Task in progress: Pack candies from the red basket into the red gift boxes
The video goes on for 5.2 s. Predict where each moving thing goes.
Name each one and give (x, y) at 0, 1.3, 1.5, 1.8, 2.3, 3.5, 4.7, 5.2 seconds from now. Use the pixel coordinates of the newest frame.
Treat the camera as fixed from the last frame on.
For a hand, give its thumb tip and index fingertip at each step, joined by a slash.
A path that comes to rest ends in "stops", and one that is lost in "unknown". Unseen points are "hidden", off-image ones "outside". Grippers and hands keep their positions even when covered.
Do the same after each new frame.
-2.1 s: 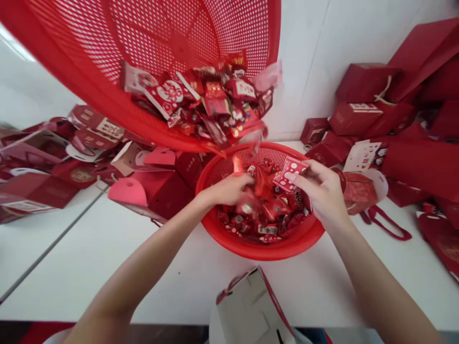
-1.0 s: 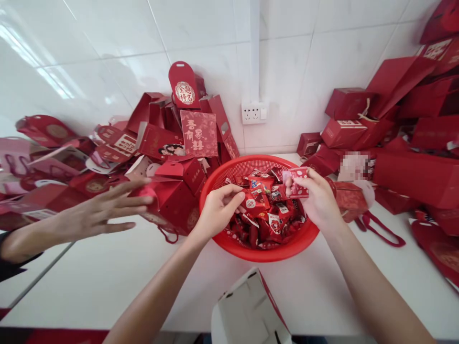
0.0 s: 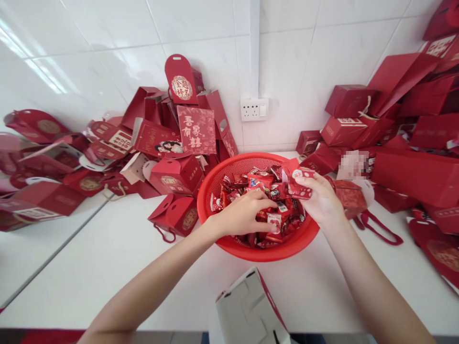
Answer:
handful of red and white wrapped candies: (299, 182) (294, 184) (295, 183) (298, 181) (305, 181) (306, 177) (294, 164) (291, 165)
left hand: (277, 228)/(278, 211) (289, 187)/(275, 192) (287, 191)/(279, 192) (265, 182)/(264, 167) (250, 210)/(257, 206) (256, 224)/(262, 213) (259, 214)/(268, 205) (260, 180)/(245, 185)
right hand: (293, 178)/(298, 173) (287, 180)/(291, 182) (288, 178)/(290, 176) (292, 176)/(294, 172) (300, 173)/(306, 171) (302, 172)/(306, 165) (289, 160)/(295, 154) (284, 163)/(290, 157)

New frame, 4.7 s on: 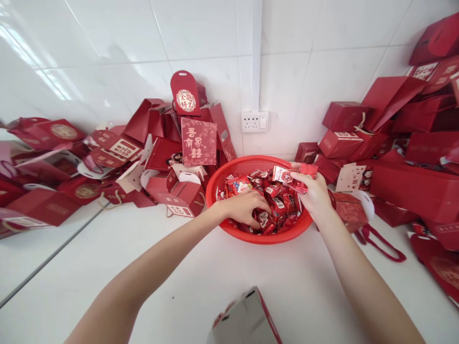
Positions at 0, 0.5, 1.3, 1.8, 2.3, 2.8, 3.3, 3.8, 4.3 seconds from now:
handful of red and white wrapped candies: (295, 177) (291, 178) (291, 179) (291, 179) (294, 178) (293, 179) (293, 179) (290, 179) (286, 181)
left hand: (259, 227)/(268, 217) (260, 191)/(245, 196) (267, 226)/(272, 234) (262, 224)/(261, 189) (256, 200)/(256, 202) (257, 189)/(256, 192) (256, 182)/(256, 181) (252, 178)/(256, 176) (255, 187)/(261, 182)
right hand: (290, 172)/(295, 167) (285, 175)/(290, 169) (284, 176)/(291, 170) (285, 177)/(290, 170) (289, 174)/(294, 170) (288, 175)/(293, 169) (288, 175)/(293, 170) (284, 177)/(289, 171) (278, 183)/(283, 171)

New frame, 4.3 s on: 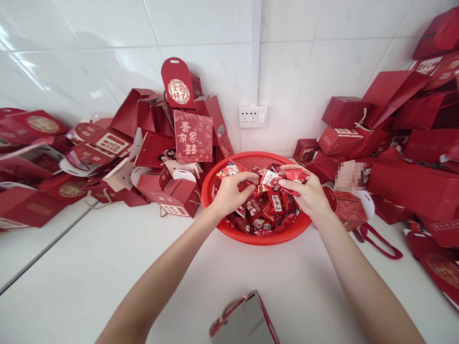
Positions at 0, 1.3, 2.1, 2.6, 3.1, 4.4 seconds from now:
red gift box with rope handles and gold emblem: (244, 320) (241, 297) (240, 268) (239, 284) (243, 284) (244, 288)
handful of red and white wrapped candies: (286, 180) (297, 176) (293, 248) (258, 256) (255, 259) (249, 254)
left hand: (253, 185)/(259, 180) outside (257, 233)/(261, 236) (245, 243)/(244, 250) (250, 247)/(251, 249) (256, 246)/(255, 249)
right hand: (278, 181)/(283, 169) (284, 175)/(290, 166) (285, 255)/(275, 236) (249, 264)/(235, 261) (239, 269)/(228, 268) (246, 235)/(248, 238)

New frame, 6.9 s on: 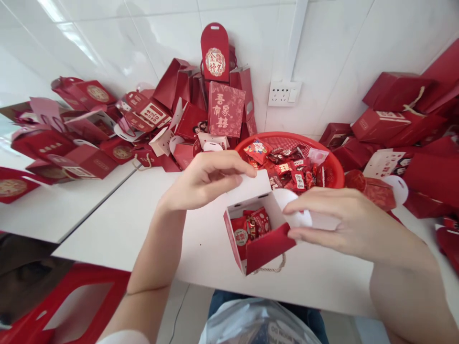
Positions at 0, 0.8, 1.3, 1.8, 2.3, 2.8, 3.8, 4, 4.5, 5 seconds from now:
red gift box with rope handles and gold emblem: (258, 227) (270, 180) (269, 179) (282, 171) (283, 180) (278, 181) (271, 180) (272, 182) (284, 175) (270, 168)
left hand: (245, 178)/(255, 178) (239, 144)/(240, 139) (244, 146)/(241, 134) (275, 180)/(278, 170) (275, 177)/(277, 154) (268, 174)/(273, 163) (259, 153)/(257, 143) (258, 155)/(259, 145) (269, 156)/(275, 158) (263, 150)/(271, 163)
right hand: (289, 229)/(284, 219) (285, 160)/(293, 132) (277, 161)/(270, 164) (296, 153)/(286, 147) (290, 165)/(282, 154) (285, 167)/(281, 156) (276, 171)/(280, 155) (269, 184)/(275, 156) (290, 167)/(284, 154) (299, 170)/(291, 153)

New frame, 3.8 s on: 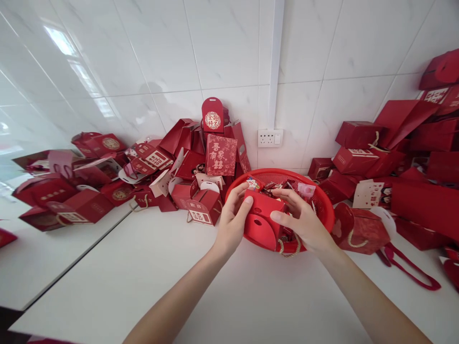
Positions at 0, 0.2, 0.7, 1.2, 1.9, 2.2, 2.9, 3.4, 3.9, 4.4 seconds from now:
red gift box with rope handles and gold emblem: (264, 220) (265, 222) (275, 215) (262, 208) (273, 314) (269, 301) (273, 311) (274, 313) (283, 309) (265, 303)
left hand: (251, 195)/(249, 185) (250, 197)/(250, 187) (258, 199)/(266, 197) (254, 193)/(263, 202) (258, 285)/(261, 260) (262, 278)/(262, 274) (238, 274)/(240, 259) (274, 296)/(280, 239) (291, 273)/(286, 208) (274, 246)/(277, 204)
right hand: (266, 212)/(270, 194) (261, 225)/(266, 195) (277, 209)/(274, 195) (286, 211)/(279, 192) (292, 303)/(268, 250) (293, 298)/(278, 261) (337, 304)/(318, 268) (312, 311)/(279, 245) (301, 269)/(268, 223) (280, 276)/(253, 220)

